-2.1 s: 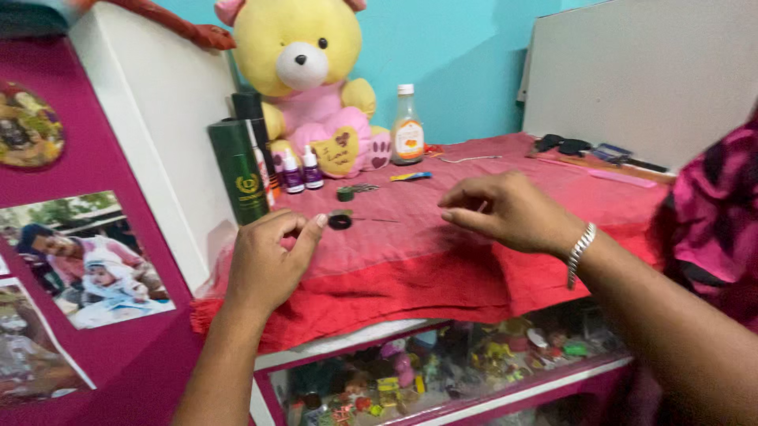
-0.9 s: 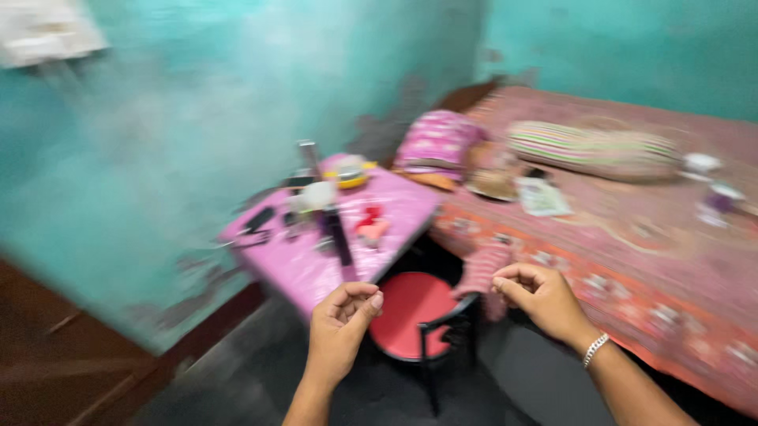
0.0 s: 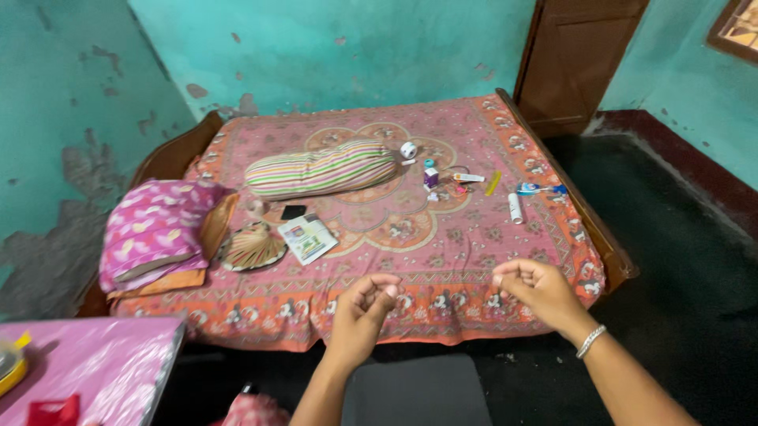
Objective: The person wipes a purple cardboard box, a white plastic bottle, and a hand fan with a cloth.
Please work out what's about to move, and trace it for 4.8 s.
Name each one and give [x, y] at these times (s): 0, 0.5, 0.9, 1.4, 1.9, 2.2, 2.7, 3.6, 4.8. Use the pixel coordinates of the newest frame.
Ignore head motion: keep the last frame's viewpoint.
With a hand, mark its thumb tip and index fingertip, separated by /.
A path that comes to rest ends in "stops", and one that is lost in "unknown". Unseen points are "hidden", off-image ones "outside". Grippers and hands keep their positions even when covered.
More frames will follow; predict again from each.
purple cardboard box: [431, 178] [431, 178] [431, 178] [431, 178] [413, 189] [381, 186] [332, 182] outside [113, 333]
red and white checkered cloth: [255, 413] [255, 413] [255, 413] [255, 413] [255, 413] [255, 413] [255, 413] outside [167, 298]
left hand: [393, 291]/[398, 283] [390, 194]/[400, 195] [387, 161]/[395, 172] [360, 170]/[366, 178] [346, 159]/[351, 166] [331, 169]/[336, 176] [322, 178]/[294, 172] outside [141, 334]/[97, 353]
right hand: [497, 280]/[492, 274] [472, 216]/[469, 218] [460, 171]/[457, 175] [425, 185]/[427, 185] [412, 191]/[418, 185] [390, 175]/[390, 174] [329, 163]/[323, 174] [261, 412]/[257, 411] [178, 323]/[124, 301]

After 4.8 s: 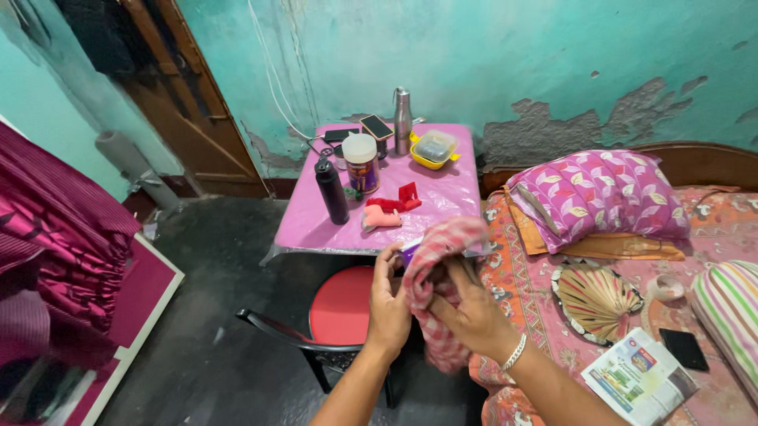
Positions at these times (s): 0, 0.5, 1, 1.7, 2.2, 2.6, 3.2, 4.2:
purple cardboard box: [411, 252] [405, 256] [387, 274] [392, 267] [398, 270] [399, 293] [410, 292] [405, 284]
red and white checkered cloth: [443, 284] [442, 287] [414, 300] [420, 307] [431, 328] [426, 340] [442, 335] [426, 326]
left hand: [415, 270]/[402, 244] [405, 257]/[393, 241] [396, 274]/[383, 253] [373, 258]/[364, 240] [363, 254]/[368, 237] [377, 267]/[397, 253] [424, 279]/[410, 251] [373, 249]/[405, 234]
right hand: [427, 296]/[441, 248] [436, 246]/[429, 234] [411, 239]/[399, 239] [439, 247]/[422, 249] [466, 259]/[436, 254] [429, 276]/[425, 290] [454, 263]/[440, 277] [430, 283]/[426, 267]

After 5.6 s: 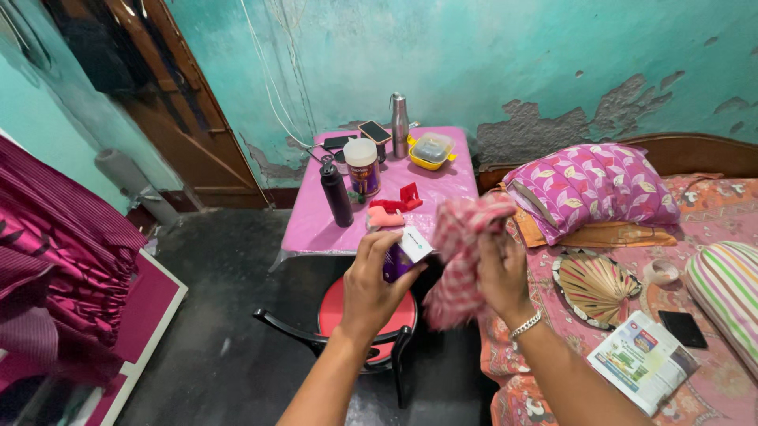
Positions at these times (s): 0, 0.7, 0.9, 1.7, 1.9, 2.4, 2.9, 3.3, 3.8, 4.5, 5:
purple cardboard box: [404, 254] [419, 273] [409, 267] [383, 240] [368, 256] [358, 242] [365, 237] [334, 229] [352, 242] [385, 246] [375, 242]
red and white checkered cloth: [464, 254] [457, 265] [427, 286] [416, 296] [413, 312] [410, 309] [429, 292] [425, 305] [424, 304] [434, 285] [452, 269]
left hand: [421, 267]/[395, 234] [414, 255]/[409, 237] [400, 245]/[405, 239] [378, 235]/[377, 219] [334, 224]/[355, 221] [304, 233]/[349, 219] [373, 233]/[332, 219] [319, 228]/[298, 215] [348, 237]/[314, 228] [386, 241]/[352, 226] [354, 229]/[363, 211]
right hand: [482, 227]/[464, 228] [493, 213]/[476, 217] [432, 251]/[426, 243] [402, 279]/[401, 256] [414, 298]/[407, 291] [440, 252]/[408, 249] [454, 243]/[442, 245] [457, 252]/[436, 255] [447, 267]/[439, 260] [437, 257]/[442, 250] [462, 250]/[455, 243]

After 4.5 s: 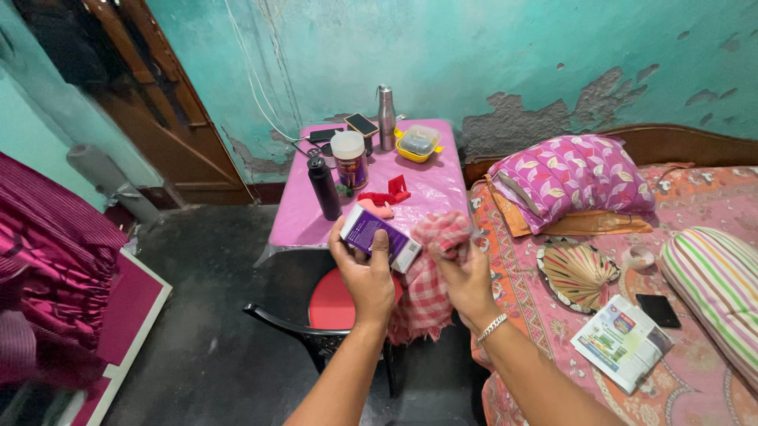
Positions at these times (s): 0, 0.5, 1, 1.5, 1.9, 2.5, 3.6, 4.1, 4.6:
purple cardboard box: [380, 239] [370, 235] [387, 246] [373, 243] [382, 249] [390, 270] [377, 258] [388, 248] [391, 253]
red and white checkered cloth: [429, 278] [446, 262] [442, 253] [448, 263] [443, 271] [414, 258] [413, 297] [418, 327] [425, 336]
left hand: [381, 234]/[347, 219] [349, 222]/[357, 204] [388, 236]/[358, 222] [361, 231]/[345, 220] [364, 237]/[374, 220] [374, 237]/[389, 227] [364, 235]/[358, 225] [411, 258]/[378, 226] [402, 248]/[368, 218]
right hand: [431, 250]/[436, 243] [456, 243]/[449, 236] [446, 246]/[448, 218] [448, 258]/[447, 250] [460, 241]/[450, 244] [405, 283]/[404, 264] [420, 265]/[409, 264] [427, 266]/[407, 271] [442, 256]/[421, 261]

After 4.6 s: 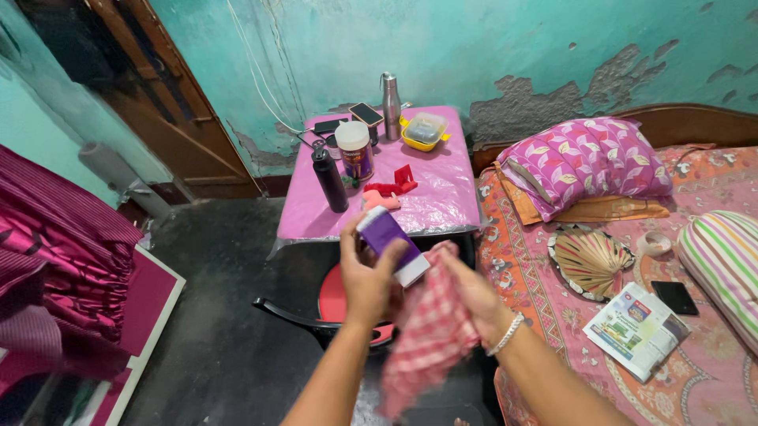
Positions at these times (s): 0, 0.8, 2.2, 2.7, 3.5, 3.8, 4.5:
purple cardboard box: [392, 246] [355, 240] [369, 234] [376, 237] [404, 246] [396, 257] [385, 261]
red and white checkered cloth: [429, 329] [431, 364] [435, 308] [419, 329] [446, 250] [458, 302] [438, 320]
left hand: [404, 242]/[369, 211] [328, 224]/[351, 219] [372, 237]/[334, 225] [362, 236]/[344, 232] [401, 235]/[382, 214] [389, 234]/[388, 219] [358, 237]/[376, 221]
right hand: [445, 248]/[424, 253] [404, 319]/[400, 333] [449, 256]/[428, 260] [414, 272]/[404, 275] [434, 254]/[425, 252] [437, 277]/[431, 274] [431, 271]/[419, 275]

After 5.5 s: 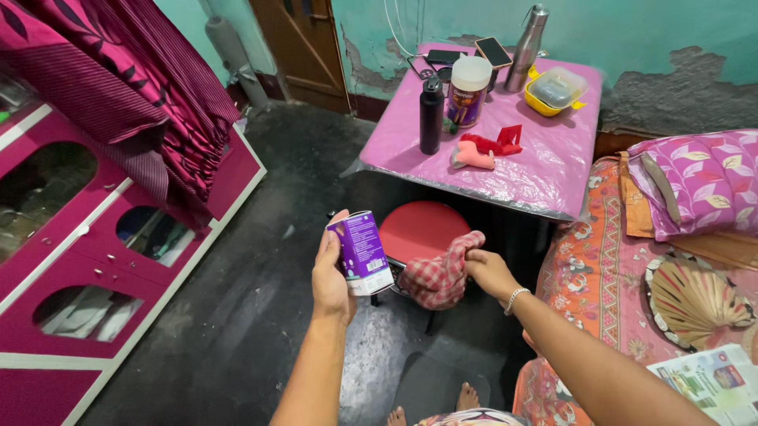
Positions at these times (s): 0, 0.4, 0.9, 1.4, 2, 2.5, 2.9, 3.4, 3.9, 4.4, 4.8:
purple cardboard box: [362, 253] [402, 250] [417, 239] [378, 231] [197, 212] [9, 233] outside outside outside outside outside
left hand: [330, 232]/[348, 212] [375, 225]/[390, 208] [390, 212]/[409, 195] [365, 220]/[350, 198] [208, 272]/[120, 205] [34, 277]/outside outside outside outside outside outside
right hand: [464, 265]/[462, 268] [452, 257]/[448, 259] [484, 255]/[492, 242] [403, 246]/[388, 225] [216, 220]/[209, 211] [46, 222]/[38, 213] outside outside outside outside outside

